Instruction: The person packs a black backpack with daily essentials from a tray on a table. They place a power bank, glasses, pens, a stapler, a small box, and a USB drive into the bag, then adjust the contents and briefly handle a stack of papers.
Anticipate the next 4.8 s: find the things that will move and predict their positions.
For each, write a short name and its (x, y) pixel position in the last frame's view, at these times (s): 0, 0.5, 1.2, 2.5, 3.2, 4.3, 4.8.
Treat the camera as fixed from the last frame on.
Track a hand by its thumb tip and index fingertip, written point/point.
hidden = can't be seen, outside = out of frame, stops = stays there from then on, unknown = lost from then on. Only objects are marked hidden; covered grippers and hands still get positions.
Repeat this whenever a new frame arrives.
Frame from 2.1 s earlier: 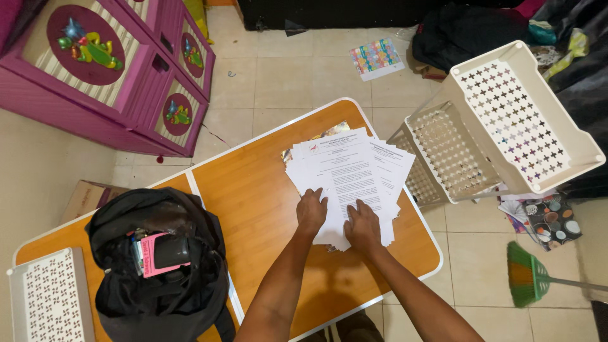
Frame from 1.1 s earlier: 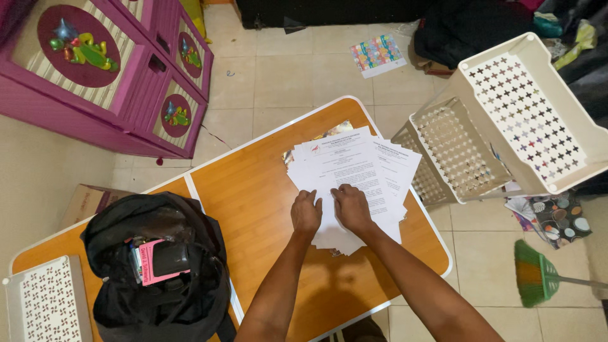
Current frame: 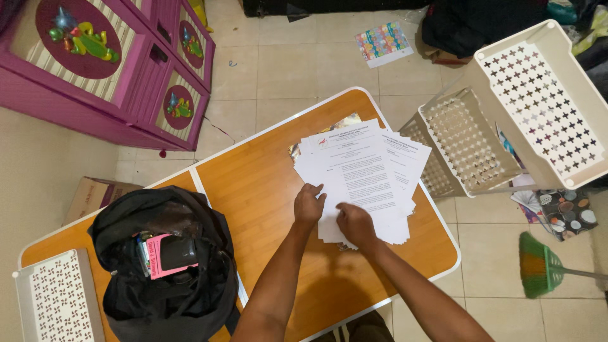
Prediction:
white printed letterhead sheet with red logo: (356, 181) (356, 181) (354, 183) (354, 199) (343, 217) (325, 210) (327, 204)
left hand: (324, 195)/(322, 185) (327, 199)/(320, 184) (335, 203)/(315, 186) (326, 212)/(330, 205) (311, 233)/(316, 224) (300, 219)/(304, 215) (304, 212)/(308, 207)
right hand: (341, 212)/(339, 206) (330, 264)/(328, 261) (376, 209)/(389, 194) (382, 210)/(378, 209) (381, 221)/(371, 213) (373, 202)/(388, 188) (370, 203)/(394, 180)

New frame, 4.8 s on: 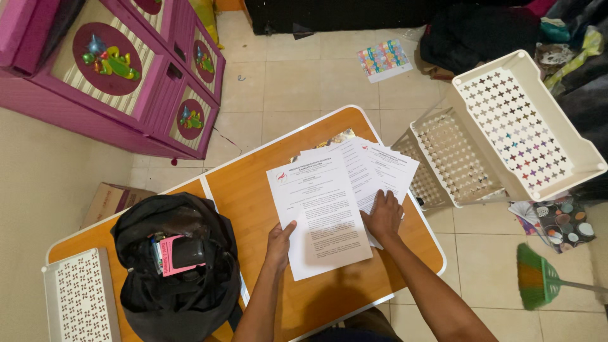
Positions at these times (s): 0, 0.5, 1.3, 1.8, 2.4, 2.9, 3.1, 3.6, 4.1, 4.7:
white printed letterhead sheet with red logo: (318, 214) (321, 213) (321, 224) (306, 232) (300, 237) (303, 239) (310, 240) (314, 236) (316, 237) (319, 227)
white printed text sheet: (357, 188) (358, 196) (367, 214) (363, 221) (355, 226) (355, 229) (359, 231) hidden hidden hidden
left hand: (295, 222)/(299, 216) (297, 222)/(301, 218) (293, 231)/(298, 227) (276, 239)/(283, 234) (271, 244)/(278, 239) (275, 246)/(282, 240) (281, 246)/(288, 240) (284, 245)/(290, 236) (294, 248)/(296, 237) (296, 236)/(299, 227)
right hand: (359, 214)/(381, 192) (375, 202)/(379, 199) (384, 227)/(376, 212) (385, 233)/(374, 219) (380, 237)/(369, 226) (373, 240)/(361, 229) (365, 241)/(354, 230) (358, 233)/(347, 228) (351, 243)/(344, 233) (370, 216)/(359, 219)

